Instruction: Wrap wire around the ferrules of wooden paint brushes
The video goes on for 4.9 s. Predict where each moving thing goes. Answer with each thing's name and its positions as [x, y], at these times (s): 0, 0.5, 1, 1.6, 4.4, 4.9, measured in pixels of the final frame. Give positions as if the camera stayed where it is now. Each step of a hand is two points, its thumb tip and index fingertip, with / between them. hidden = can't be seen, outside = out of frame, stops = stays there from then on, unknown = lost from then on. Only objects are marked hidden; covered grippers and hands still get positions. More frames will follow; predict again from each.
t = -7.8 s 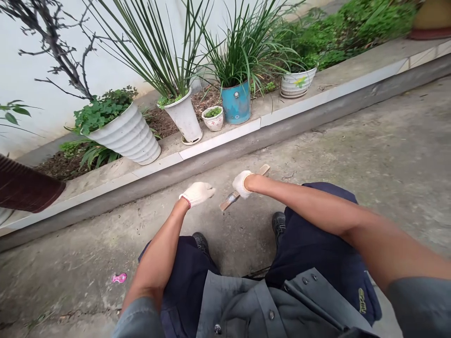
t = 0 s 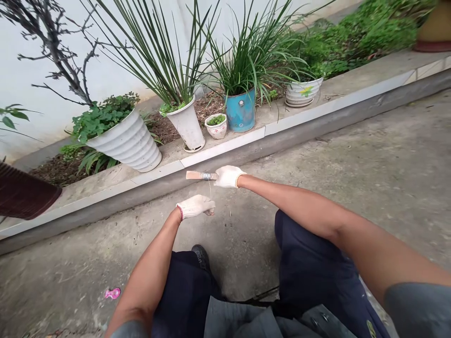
large wooden brush with wire-wrapped ferrule: [211, 177] [223, 215] [216, 178] [225, 206] [200, 180] [205, 175]
left hand: [216, 206]/[214, 214] [202, 197]/[200, 205] [211, 210]/[207, 219] [207, 204]/[203, 213] unknown
right hand: [216, 185]/[220, 182] [234, 219]/[234, 211] [225, 187]/[225, 184] [232, 208]/[230, 206] [196, 193]/[202, 191] [200, 185]/[203, 184]

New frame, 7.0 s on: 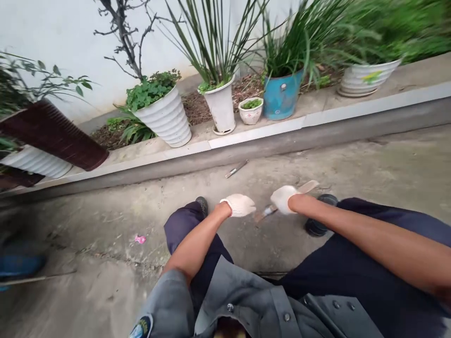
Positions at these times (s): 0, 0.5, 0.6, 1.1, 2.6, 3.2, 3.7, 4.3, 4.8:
large wooden brush with wire-wrapped ferrule: [273, 207] [271, 187] [267, 202] [268, 158] [263, 163] [274, 188] [268, 184] [266, 158] [270, 197]
left hand: [258, 209]/[253, 214] [256, 189]/[254, 194] [254, 186]/[250, 192] [250, 175]/[250, 179] [258, 183]/[254, 188] [258, 190]/[250, 195] [254, 186]/[250, 189] [260, 188]/[258, 193] [250, 193]/[247, 196]
right hand: [283, 213]/[284, 211] [272, 199]/[279, 198] [278, 209]/[282, 205] [263, 170]/[273, 171] [263, 172]/[272, 171] [283, 193]/[283, 191] [273, 193]/[280, 191] [261, 168]/[270, 171] [276, 203]/[281, 199]

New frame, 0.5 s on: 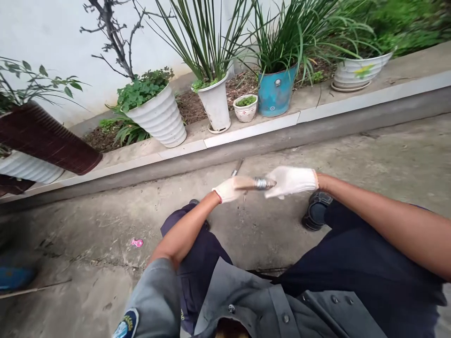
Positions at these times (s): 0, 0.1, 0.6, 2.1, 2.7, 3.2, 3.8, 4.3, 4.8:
large wooden brush with wire-wrapped ferrule: [264, 184] [261, 199] [260, 155] [255, 160] [267, 185] [262, 181] [258, 155] [264, 194] [262, 199]
left hand: [249, 186]/[248, 192] [247, 184]/[244, 190] [243, 173]/[244, 177] [251, 180]/[248, 186] [251, 188]/[244, 193] [248, 184]/[244, 187] [254, 185]/[252, 190] [244, 191]/[242, 194] [242, 184]/[238, 188]
right hand: [266, 196]/[272, 195] [272, 206]/[276, 202] [256, 167]/[265, 167] [256, 169]/[265, 168] [277, 189]/[276, 187] [267, 190]/[273, 187] [254, 165]/[262, 168] [270, 199]/[274, 196] [273, 203]/[275, 201]

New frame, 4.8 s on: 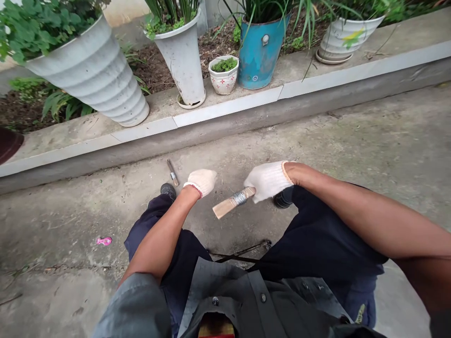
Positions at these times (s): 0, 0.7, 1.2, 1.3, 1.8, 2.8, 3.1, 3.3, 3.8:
large wooden brush with wire-wrapped ferrule: [244, 195] [246, 162] [245, 159] [242, 153] [249, 192] [246, 170] [241, 143] [243, 170] [244, 145]
left hand: [221, 177]/[216, 181] [225, 177]/[223, 180] [233, 181]/[228, 188] [232, 179]/[228, 185] [228, 181]/[223, 187] [232, 182]/[227, 187] [229, 173]/[226, 181] [222, 170]/[220, 174] [229, 173]/[222, 181]
right hand: [256, 200]/[258, 196] [250, 180]/[258, 177] [253, 168]/[256, 166] [247, 164]/[254, 162] [263, 197]/[262, 192] [256, 179]/[254, 176] [241, 157]/[248, 157] [249, 186]/[253, 184] [248, 155]/[253, 152]

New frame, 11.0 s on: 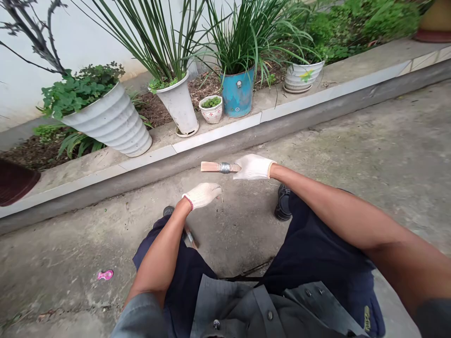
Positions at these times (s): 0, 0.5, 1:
large wooden brush with wire-wrapped ferrule: [230, 168] [239, 201] [229, 166]
right hand: [234, 179]/[241, 176] [251, 209]/[253, 203] [234, 179]/[241, 176]

